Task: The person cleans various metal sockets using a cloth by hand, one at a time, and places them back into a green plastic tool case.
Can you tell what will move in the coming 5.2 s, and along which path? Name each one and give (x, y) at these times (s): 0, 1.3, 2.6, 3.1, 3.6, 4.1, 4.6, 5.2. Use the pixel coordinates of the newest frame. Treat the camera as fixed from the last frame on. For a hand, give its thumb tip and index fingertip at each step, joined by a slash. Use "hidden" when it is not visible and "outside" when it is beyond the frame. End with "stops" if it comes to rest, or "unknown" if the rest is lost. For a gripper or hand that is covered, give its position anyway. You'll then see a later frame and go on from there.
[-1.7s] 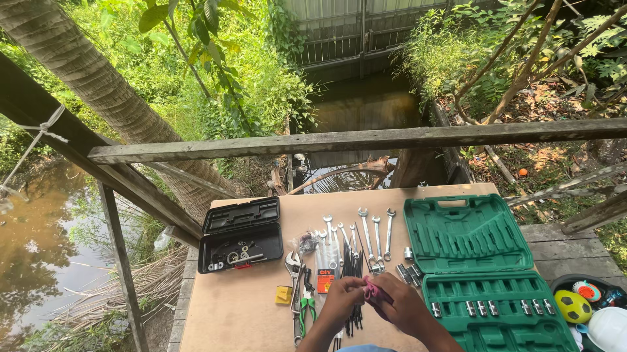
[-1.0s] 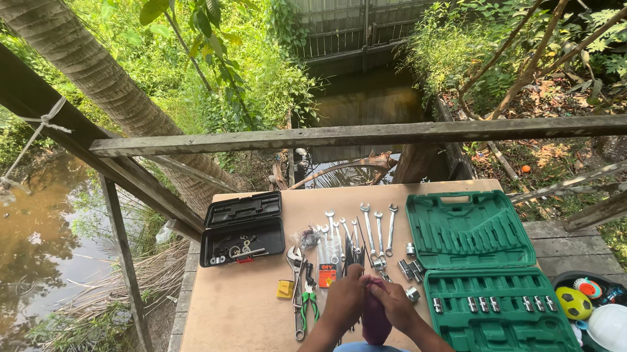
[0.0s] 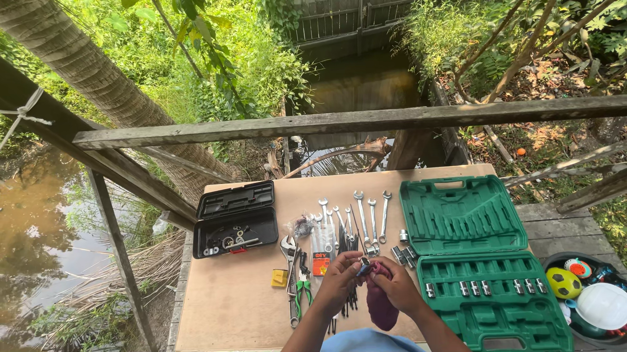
maroon cloth: (381, 301) (428, 314) (443, 322) (434, 318) (435, 323) (435, 319) (438, 325) (423, 310)
chrome socket: (364, 264) (411, 273) (437, 276) (422, 273) (426, 279) (433, 275) stops
left hand: (358, 263)/(362, 256) (405, 273)/(402, 268) (431, 271)/(436, 267) (418, 272)/(417, 268) (419, 282)/(425, 275) (427, 282)/(427, 265) (406, 275)/(404, 264) (429, 314)/(429, 295)
right hand: (373, 276)/(366, 264) (415, 286)/(411, 286) (444, 293)/(434, 285) (437, 291)/(425, 285) (439, 298)/(427, 290) (439, 288)/(429, 281) (435, 297)/(437, 281) (431, 291)/(420, 292)

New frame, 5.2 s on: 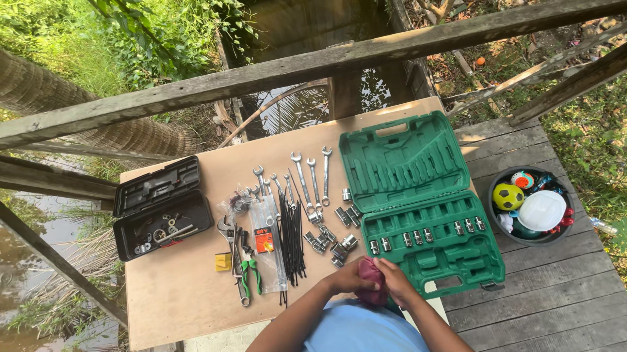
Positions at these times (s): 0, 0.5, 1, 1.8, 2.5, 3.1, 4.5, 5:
maroon cloth: (370, 282) (353, 278) (353, 278) (352, 279) (337, 268) (322, 273) (363, 259) (360, 261)
chrome socket: (385, 243) (385, 242) (401, 248) (388, 243) (392, 249) stops
left hand: (374, 287)/(376, 266) (353, 275)/(356, 264) (353, 275)/(355, 263) (353, 277)/(354, 266) (340, 268)/(339, 256) (313, 270)/(311, 254) (306, 240)/(309, 229) (304, 242)/(308, 239)
right hand: (378, 260)/(368, 262) (385, 251)/(382, 234) (399, 248)/(406, 245) (390, 253)/(391, 249) (346, 266)/(343, 251) (322, 274)/(322, 251) (361, 227)/(353, 238) (358, 231)/(350, 240)

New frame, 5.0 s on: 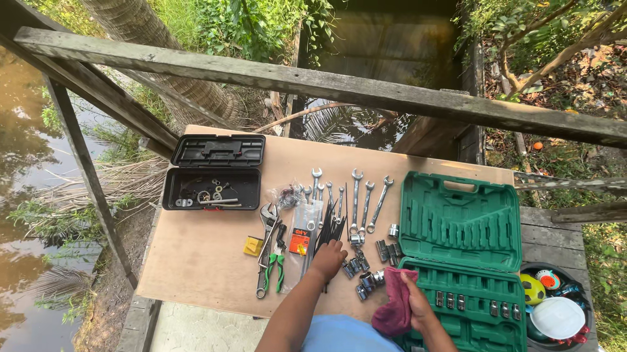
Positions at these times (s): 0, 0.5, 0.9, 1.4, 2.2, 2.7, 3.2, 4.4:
maroon cloth: (395, 302) (379, 291) (367, 290) (337, 305) (341, 300) (344, 305) (358, 312) (343, 316)
chrome socket: hidden (345, 259) (341, 283) (327, 290) (330, 289) (335, 285) (324, 286) (329, 289)
left hand: (338, 259)/(342, 257) (345, 267)/(346, 253) (340, 289)/(343, 274) (332, 294)/(330, 284) (333, 286)/(329, 297) (333, 277)/(337, 285) (324, 298)/(324, 278) (335, 288)/(333, 280)
right hand: (403, 272)/(390, 276) (389, 279)/(382, 268) (396, 277)/(373, 266) (333, 305)/(336, 283) (339, 313)/(340, 289) (343, 311)/(345, 301) (359, 307)/(355, 292) (338, 315)/(334, 309)

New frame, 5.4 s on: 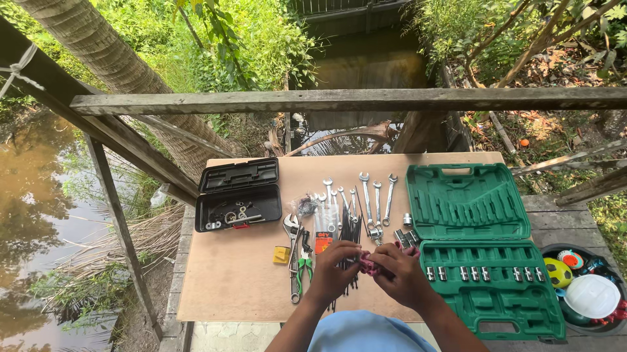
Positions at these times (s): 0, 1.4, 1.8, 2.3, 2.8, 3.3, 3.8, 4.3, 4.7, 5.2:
maroon cloth: (370, 264) (374, 259) (361, 266) (370, 250) (368, 264) (375, 254) (372, 253) (374, 257) (373, 268) (378, 265)
left hand: (362, 265)/(360, 252) (353, 254)/(360, 250) (348, 257)/(355, 267) (369, 252)/(358, 256) (374, 264)/(375, 269) (362, 248)/(357, 252) (355, 243)/(356, 249) (357, 246)/(355, 253) (366, 251)/(361, 255) (373, 262)/(369, 265)
right hand: (375, 273)/(369, 256) (374, 265)/(367, 245) (358, 269)/(360, 265) (369, 247)/(363, 247) (369, 267)/(376, 262) (373, 252)/(370, 251) (367, 249)/(368, 252) (368, 252)/(364, 255) (371, 249)/(363, 251) (370, 264)/(373, 264)

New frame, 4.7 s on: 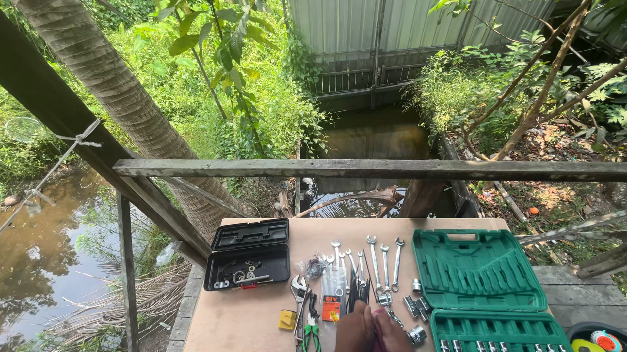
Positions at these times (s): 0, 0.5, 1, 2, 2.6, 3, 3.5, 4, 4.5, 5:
maroon cloth: (377, 328) (382, 325) (376, 348) (387, 349) (398, 331) (398, 323) (385, 312) (389, 350) (390, 347) (385, 348)
chrome socket: hidden hidden hidden hidden (389, 302) (375, 294) (375, 296) (363, 310) (369, 309) (365, 316)
left hand: (369, 308)/(364, 313) (377, 321)/(373, 324) (382, 310)/(373, 310) (387, 315)/(379, 315) (398, 305)/(392, 301) (381, 304)/(380, 286) (375, 307)/(375, 289) (366, 320)/(369, 303) (370, 317)/(373, 307) (369, 309)/(370, 314)
right hand: (375, 306)/(366, 309) (373, 323)/(377, 324) (385, 302)/(369, 303) (387, 309)/(372, 315) (402, 303)/(394, 308) (413, 297)/(399, 293) (387, 317)/(379, 303) (377, 325)/(370, 320) (383, 327)/(373, 316) (376, 332)/(368, 326)

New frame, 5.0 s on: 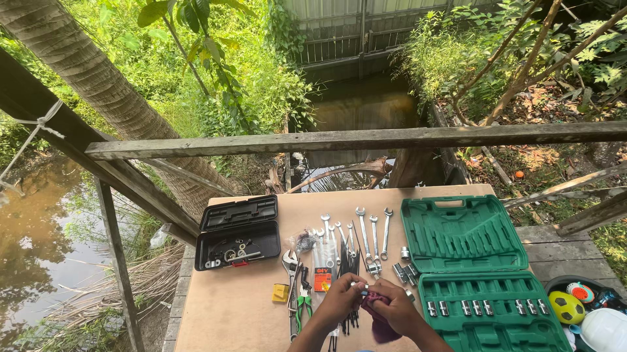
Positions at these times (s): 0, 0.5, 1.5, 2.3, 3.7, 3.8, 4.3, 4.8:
maroon cloth: (380, 317) (385, 324) (384, 314) (394, 316) (431, 275) (436, 274) (449, 269) (451, 268)
chrome socket: (361, 287) (369, 286) (372, 277) (404, 282) (451, 278) (455, 277) (466, 277) (467, 277)
left hand: (364, 281)/(366, 286) (370, 293)/(370, 280) (370, 287)/(368, 272) (409, 324)/(401, 280) (442, 276)/(436, 260) (446, 277)/(441, 259) (460, 279)/(454, 263) (463, 283)/(455, 268)
right hand: (371, 302)/(363, 297) (382, 293)/(373, 292) (379, 292)/(374, 281) (404, 290)/(396, 280) (444, 287)/(446, 268) (448, 286)/(449, 266) (461, 284)/(470, 270) (460, 286)/(465, 270)

